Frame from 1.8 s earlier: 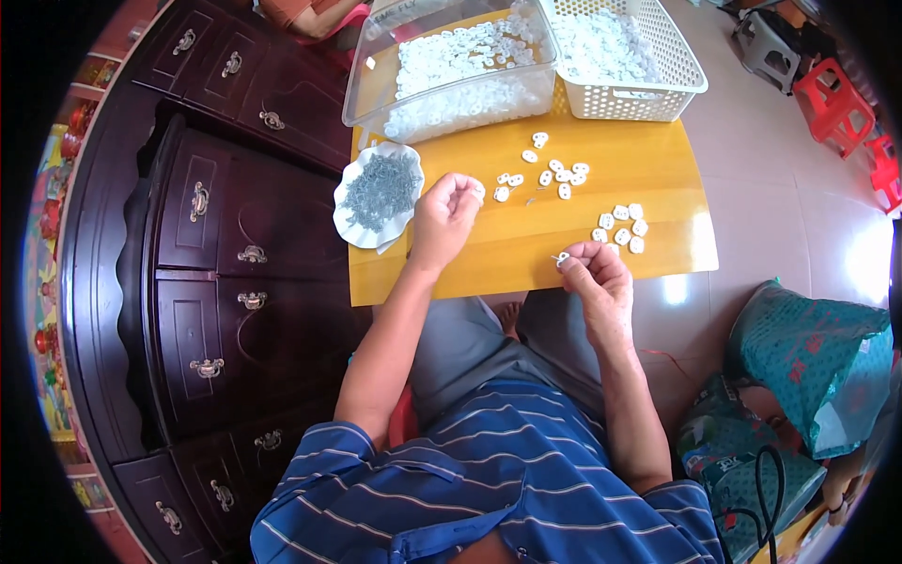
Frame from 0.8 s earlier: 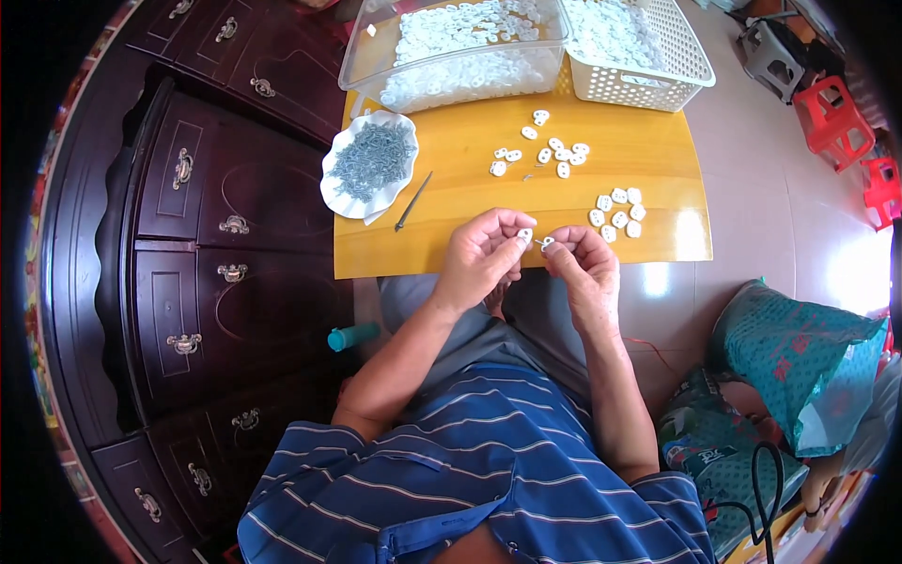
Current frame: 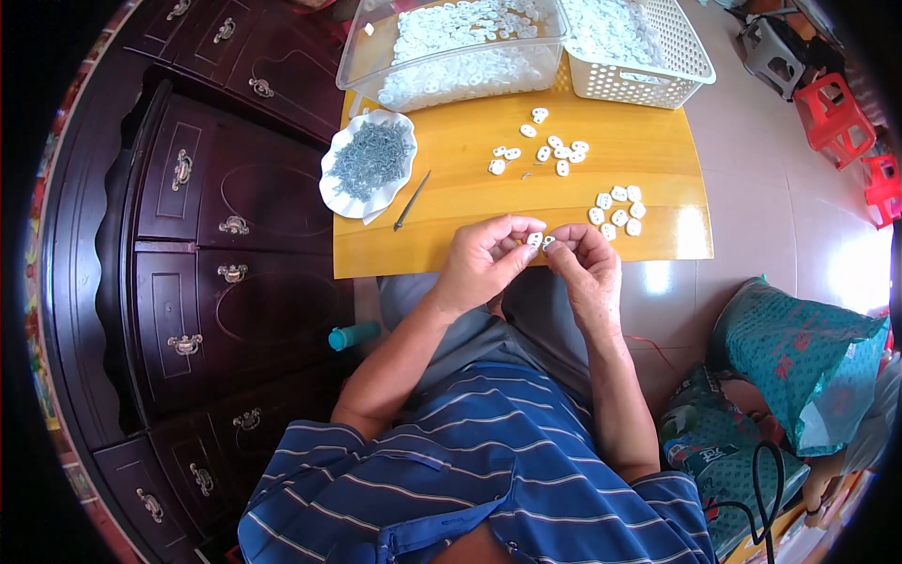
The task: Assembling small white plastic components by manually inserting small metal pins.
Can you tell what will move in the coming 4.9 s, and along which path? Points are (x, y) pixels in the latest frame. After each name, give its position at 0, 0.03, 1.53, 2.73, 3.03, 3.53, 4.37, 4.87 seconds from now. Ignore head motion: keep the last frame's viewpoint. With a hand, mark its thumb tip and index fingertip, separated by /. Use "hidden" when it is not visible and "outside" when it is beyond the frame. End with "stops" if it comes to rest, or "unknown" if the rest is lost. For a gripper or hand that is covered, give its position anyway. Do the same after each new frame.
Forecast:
white plastic piece with metal pin: (547, 243) (547, 243) (544, 247) (537, 233) (577, 224) (588, 222) stops
white oval plastic piece: (534, 240) (537, 241) (542, 243) (535, 230) (577, 221) (588, 221) stops
left hand: (531, 246)/(539, 227) (533, 247)/(541, 228) (548, 253)/(548, 227) (537, 241)/(539, 224) (560, 234)/(564, 214) (529, 164)/(527, 161) (532, 152)/(527, 152) (544, 172)/(540, 170)
right hand: (553, 244)/(552, 237) (552, 244)/(552, 238) (559, 236)/(545, 244) (579, 228)/(570, 234) (610, 225)/(600, 231) (574, 230)/(569, 239) (563, 233)/(559, 244) (567, 231)/(559, 238)

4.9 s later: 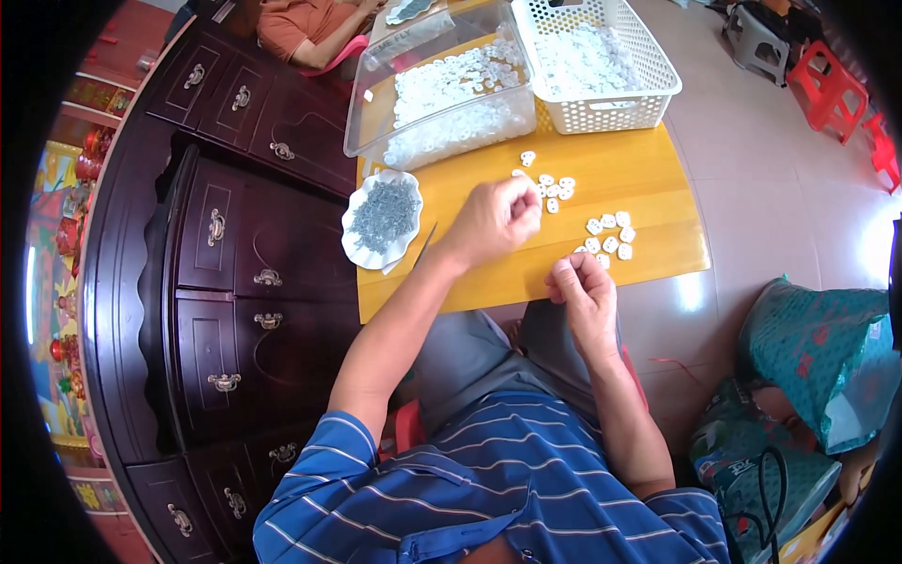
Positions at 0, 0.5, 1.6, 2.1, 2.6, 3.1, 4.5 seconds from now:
white oval plastic piece: (493, 198) (493, 198) (490, 200) (481, 225) hidden hidden (538, 275)
left hand: (533, 212)/(530, 210) (555, 278)/(558, 270) (488, 217)/(484, 215) (478, 243)/(477, 239) (517, 291)/(523, 283) (506, 282)/(510, 281) (530, 278)/(530, 277)

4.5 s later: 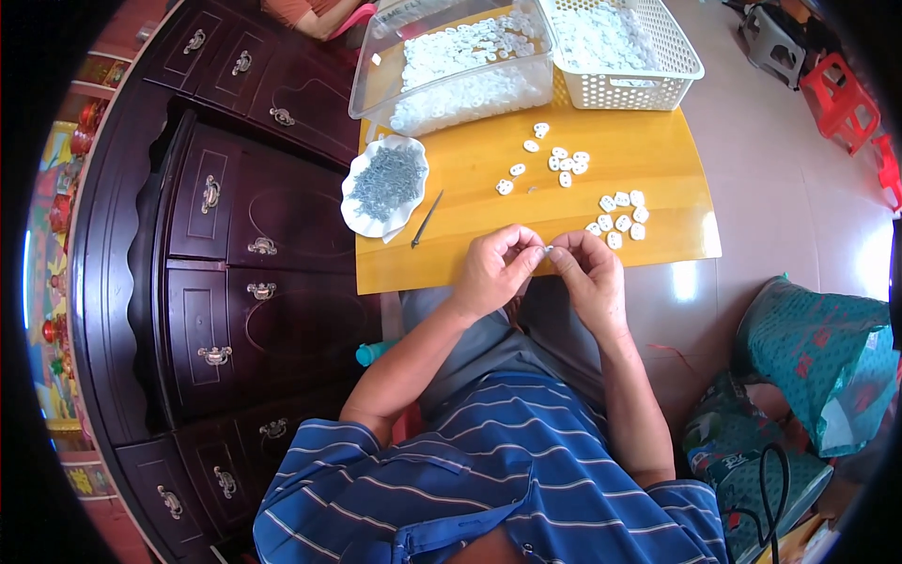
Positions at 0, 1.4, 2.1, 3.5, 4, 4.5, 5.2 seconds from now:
white oval plastic piece: (548, 250) (549, 250) (554, 249) hidden (573, 238) (568, 242) (564, 245)
white oval plastic piece: (565, 179) (565, 179) (565, 179) (553, 226) (546, 227) (535, 223) (540, 232)
left hand: (539, 253)/(538, 251) (544, 238)/(546, 242) (546, 243)/(545, 245) (554, 236)/(554, 219) (550, 228)/(543, 224) (535, 228)/(539, 217) (542, 234)/(546, 226)

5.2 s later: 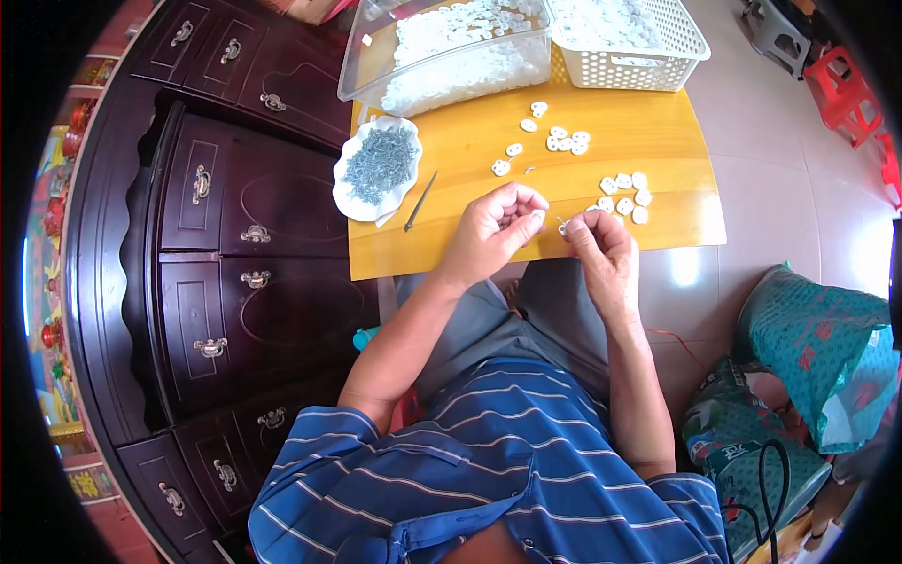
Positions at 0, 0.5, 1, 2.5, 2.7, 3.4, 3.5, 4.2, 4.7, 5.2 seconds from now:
white oval plastic piece: (538, 214) (539, 216) (533, 210) (549, 216) (551, 217) (558, 224) stops
left hand: (540, 217)/(544, 208) (540, 220)/(545, 213) (534, 214)/(539, 207) (546, 226)/(557, 204) (548, 228)/(559, 206) (553, 232)/(562, 218) (556, 233)/(565, 219) (570, 240)/(573, 209) (565, 237)/(571, 214) (565, 234)/(569, 214)

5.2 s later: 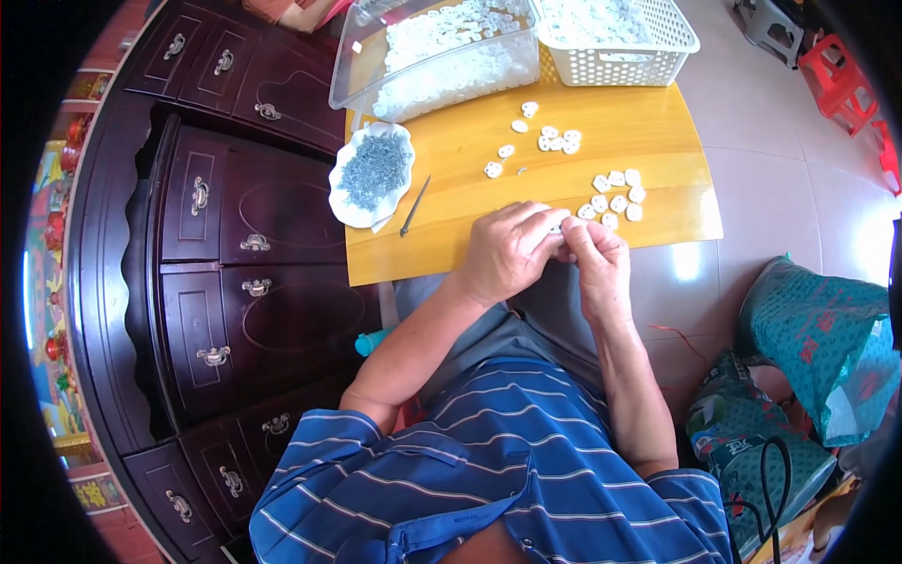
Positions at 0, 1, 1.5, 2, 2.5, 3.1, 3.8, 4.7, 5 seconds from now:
white oval plastic piece: (555, 230) (536, 214) (583, 191) stops
white oval plastic piece: (555, 228) (536, 211) (583, 191) stops
white oval plastic piece: (493, 168) (493, 168) (493, 168) (493, 168) (493, 168) (495, 168) (498, 169) (544, 226) (551, 231)
white oval plastic piece: (493, 172) (493, 172) (493, 172) (493, 172) (493, 172) (497, 173) (501, 173) (533, 181) (533, 181)
left hand: (558, 234)/(561, 214) (539, 222)/(540, 207) (532, 197)/(534, 183) (498, 162)/(495, 160) (492, 157)/(496, 154) (514, 153)/(504, 154) (491, 173)/(491, 163) (532, 229)/(535, 221) (543, 229)/(549, 224)
right hand: (569, 223)/(552, 228) (593, 211)/(581, 228) (616, 206)/(601, 220) (603, 210)/(589, 226) (601, 211)/(586, 228) (595, 211)/(582, 228) (581, 216)/(572, 235) (555, 226)/(548, 231) (561, 225)/(547, 236)

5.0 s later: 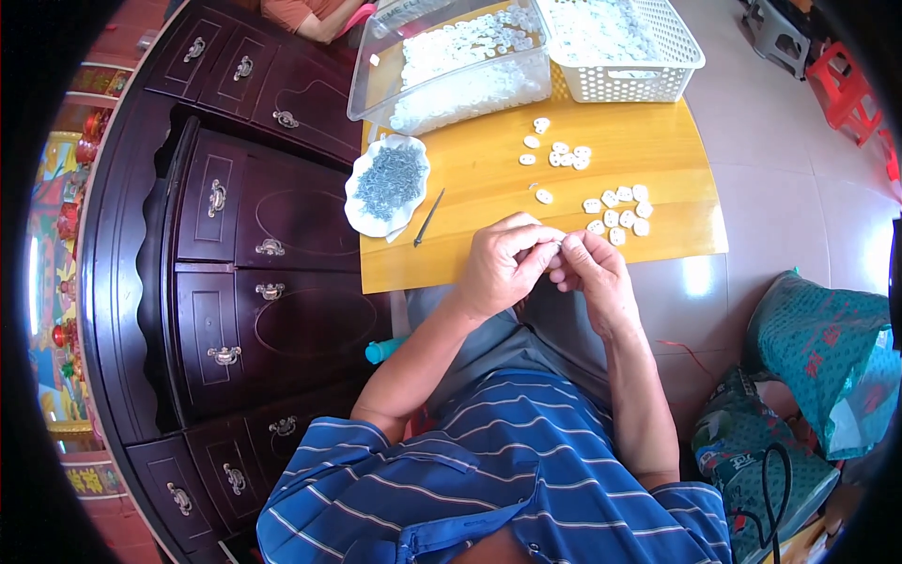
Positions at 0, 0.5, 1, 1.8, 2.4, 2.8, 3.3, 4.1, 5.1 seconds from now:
white oval plastic piece: (544, 196) (544, 196) (544, 196) (544, 196) (544, 196) (544, 196) (544, 196) hidden (535, 234)
left hand: (553, 243)/(558, 238) (550, 247)/(554, 241) (545, 235)/(548, 219) (544, 238)/(544, 216) unknown
right hand: (570, 239)/(556, 249) (574, 240)/(571, 241) (572, 239)/(568, 231) (562, 245)/(568, 240) (560, 250)/(565, 244) (561, 250)/(567, 246) (560, 252)/(566, 249) (576, 239)/(582, 235) (563, 246)/(571, 242)

